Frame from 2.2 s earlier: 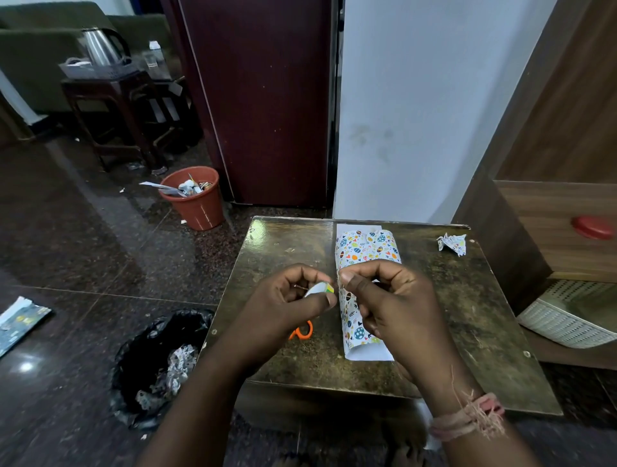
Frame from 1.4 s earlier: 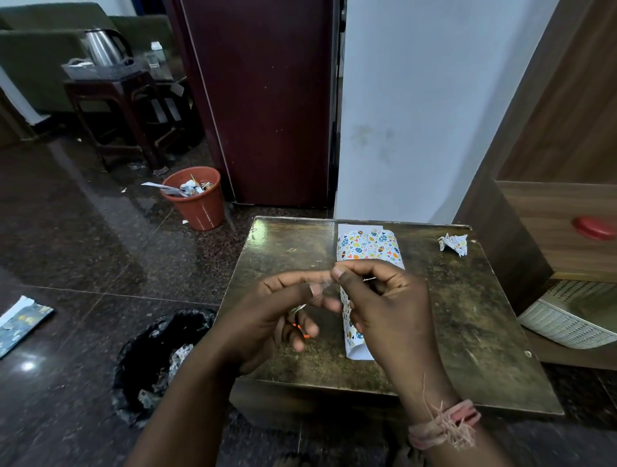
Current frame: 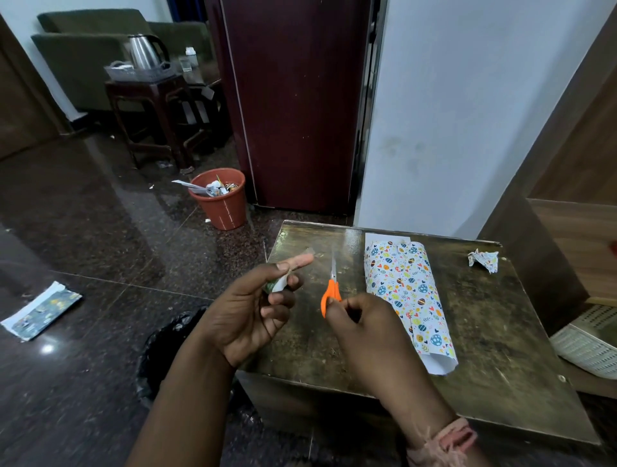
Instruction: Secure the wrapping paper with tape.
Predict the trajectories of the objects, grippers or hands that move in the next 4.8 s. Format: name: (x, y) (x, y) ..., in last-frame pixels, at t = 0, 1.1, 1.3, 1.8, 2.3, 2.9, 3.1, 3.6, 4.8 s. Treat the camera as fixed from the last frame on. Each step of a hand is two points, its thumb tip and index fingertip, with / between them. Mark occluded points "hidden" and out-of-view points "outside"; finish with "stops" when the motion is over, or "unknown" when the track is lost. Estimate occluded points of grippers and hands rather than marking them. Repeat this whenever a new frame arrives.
small roll of clear tape: (281, 283) (287, 287) (294, 289) (283, 282) (285, 277) (295, 281) (306, 291) hidden (298, 296)
orange-handled scissors: (333, 287) (321, 304) (325, 301) (326, 301) (318, 317) (329, 324) stops
strip of clear tape: hidden hidden hidden (314, 264) (305, 247) (317, 250) (331, 258) (333, 262) hidden
left hand: (292, 275)/(315, 264) (304, 266)/(331, 276) (311, 274)/(336, 282) (297, 266)/(321, 268) (294, 261)/(312, 251) (306, 273)/(324, 254) (318, 284)/(338, 261) (330, 279)/(340, 264) (290, 268)/(315, 280)
right hand: (326, 301)/(336, 332) (312, 323)/(309, 342) (315, 317)/(311, 338) (319, 325)/(313, 339) (322, 325)/(321, 331) (324, 305)/(331, 308) (324, 282)/(321, 276) (341, 279)/(336, 284) (332, 294)/(335, 285)

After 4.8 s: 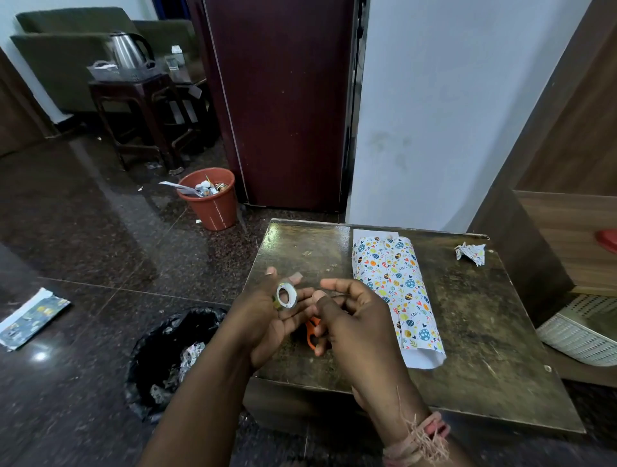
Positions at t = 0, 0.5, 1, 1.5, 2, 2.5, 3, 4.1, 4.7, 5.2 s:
colorful patterned wrapping paper: (395, 293) (395, 293) (389, 294) (409, 300) (413, 301) (403, 298) (396, 296) (388, 282) (395, 295) (398, 297)
strip of clear tape: hidden hidden (325, 253) (357, 262) (392, 273) (398, 274) (406, 270) hidden hidden hidden
left hand: (276, 267)/(302, 279) (301, 298)/(273, 258) (333, 280)/(328, 248) (384, 307)/(377, 261) (400, 272)/(400, 272) (393, 274)/(400, 279) (386, 294)/(380, 259) (381, 304)/(374, 236) (379, 290)/(367, 240) (377, 292)/(369, 261)
right hand: (317, 292)/(320, 284) (320, 291)/(323, 282) (364, 309)/(395, 243) (435, 329)/(424, 256) (459, 316)/(483, 287) (413, 268)/(397, 267) (414, 266)/(409, 270) (395, 264)/(397, 268) (430, 265)/(426, 253) (434, 339)/(461, 273)

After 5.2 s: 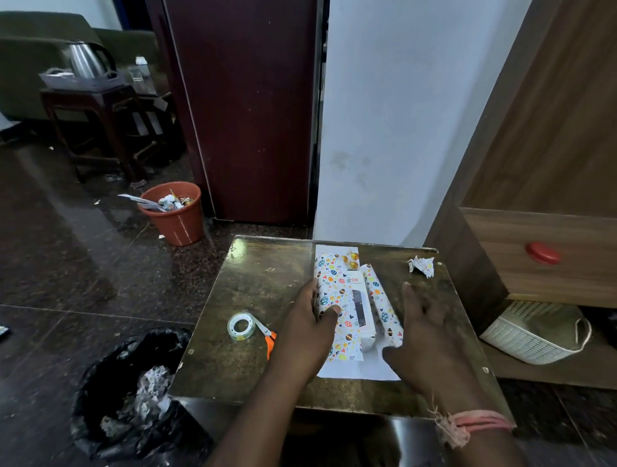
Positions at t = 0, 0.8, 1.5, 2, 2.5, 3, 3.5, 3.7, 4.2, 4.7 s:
colorful patterned wrapping paper: (353, 310) (346, 309) (349, 310) (342, 307) (347, 308) (344, 306) (339, 308) (344, 308) stops
left hand: (335, 306)/(328, 276) (345, 309)/(327, 281) (336, 308)/(331, 280) (346, 321)/(333, 282) (332, 312)/(342, 291) (340, 314)/(345, 294) (336, 318)/(334, 294) (349, 316)/(337, 292) (362, 327)/(336, 292) (341, 322)/(339, 300)
right hand: (388, 348)/(410, 285) (359, 309)/(365, 298) (362, 291)/(356, 288) (350, 304)/(343, 275) (355, 339)/(351, 274) (363, 305)/(353, 270) (353, 311)/(348, 268) (361, 332)/(355, 270) (386, 340)/(359, 277) (345, 353)/(347, 283)

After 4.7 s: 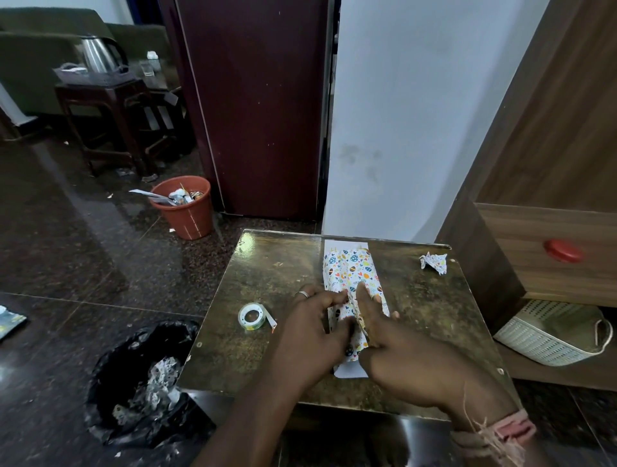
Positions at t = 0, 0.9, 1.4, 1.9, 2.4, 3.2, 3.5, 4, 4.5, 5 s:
small roll of clear tape: (252, 316) (252, 316) (253, 315) (254, 314) (299, 285) (318, 302) (311, 307) (296, 324) (246, 320) (237, 322)
orange-handled scissors: (272, 323) (272, 323) (272, 323) (272, 323) (272, 323) (272, 323) (272, 323) (272, 323) (272, 323) (255, 341)
left hand: (349, 318)/(348, 296) (345, 316)/(344, 293) (267, 313)/(269, 279) (261, 330)/(256, 294) (302, 307)/(297, 260) (326, 304)/(326, 309) (317, 308)/(327, 304) (313, 311)/(334, 289) (262, 301)/(286, 284) (261, 304)/(281, 287)
right hand: (354, 350)/(356, 278) (352, 334)/(329, 274) (366, 307)/(361, 257) (373, 297)/(381, 244) (349, 280)/(345, 269) (340, 279)/(339, 284) (345, 273)/(344, 281) (336, 277)/(332, 284) (282, 308)/(283, 322) (281, 343)/(285, 349)

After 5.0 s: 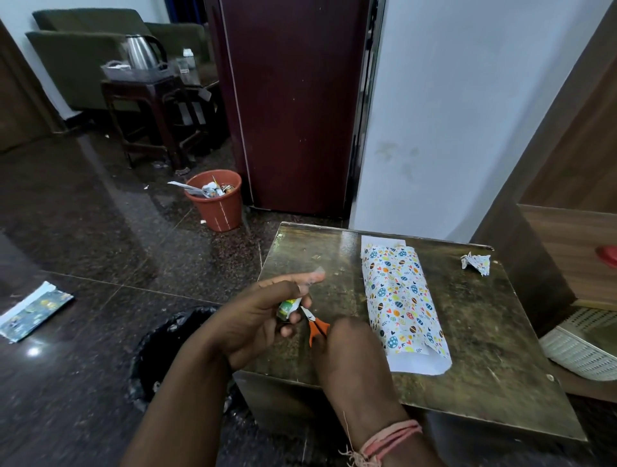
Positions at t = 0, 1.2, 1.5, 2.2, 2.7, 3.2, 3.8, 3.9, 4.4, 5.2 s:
small roll of clear tape: (288, 307) (279, 286) (277, 284) (280, 285) (289, 290) (281, 277) (303, 285) (304, 286) (317, 288) (329, 285)
orange-handled scissors: (315, 324) (318, 301) (320, 300) (323, 303) (327, 298) (328, 286) (325, 317) (323, 320) (329, 323) (329, 323)
strip of clear tape: hidden hidden hidden hidden hidden hidden (308, 245) (308, 245) (324, 254) (330, 258)
left hand: (309, 292)/(327, 277) (294, 265)/(321, 269) (291, 265)/(320, 267) (292, 267)/(322, 269) (304, 273)/(331, 274) (280, 251)/(302, 256) (305, 276)/(312, 250) (306, 278)/(313, 251) (322, 296)/(330, 260) (337, 296)/(336, 263)
right hand: (324, 332)/(327, 338) (311, 331)/(306, 343) (319, 332)/(307, 342) (328, 337)/(311, 346) (328, 328)/(320, 338) (330, 302)/(327, 319) (341, 344)/(325, 339) (341, 340)/(323, 331) (325, 283)/(319, 284) (339, 282)/(330, 289)

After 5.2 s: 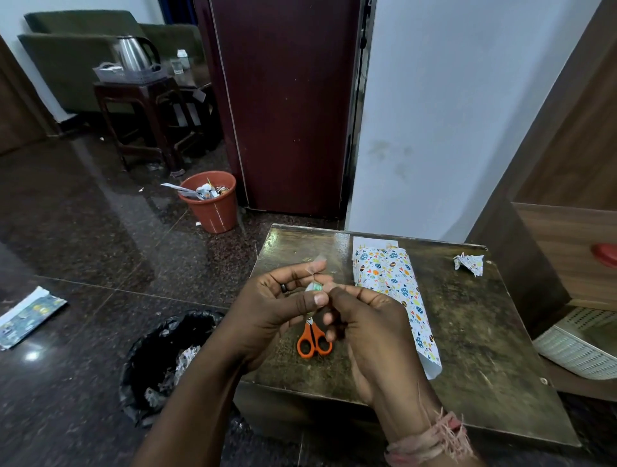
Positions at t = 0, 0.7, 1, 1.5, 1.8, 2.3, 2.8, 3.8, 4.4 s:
small roll of clear tape: (314, 291) (279, 302) (278, 305) (276, 310) stops
colorful patterned wrapping paper: (392, 299) (392, 299) (392, 299) (392, 299) (392, 299) (392, 299) (405, 308) stops
strip of clear tape: (317, 263) (309, 263) (306, 262) (349, 274) (373, 281) (383, 284) (429, 277) (411, 280) (407, 284)
left hand: (324, 302)/(324, 267) (295, 309)/(285, 269) (311, 294)/(305, 267) (354, 298)/(364, 274) (373, 304)/(392, 282) (374, 307)/(391, 290) (362, 282)/(364, 268) (400, 290)/(382, 298) (377, 292)/(373, 305)
right hand: (327, 287)/(318, 294) (332, 284)/(329, 278) (343, 281)/(340, 279) (413, 248)/(407, 244) (413, 265)/(406, 269) (397, 281)/(398, 284) (439, 275)/(431, 277) (413, 283)/(414, 290) (406, 291)/(403, 300)

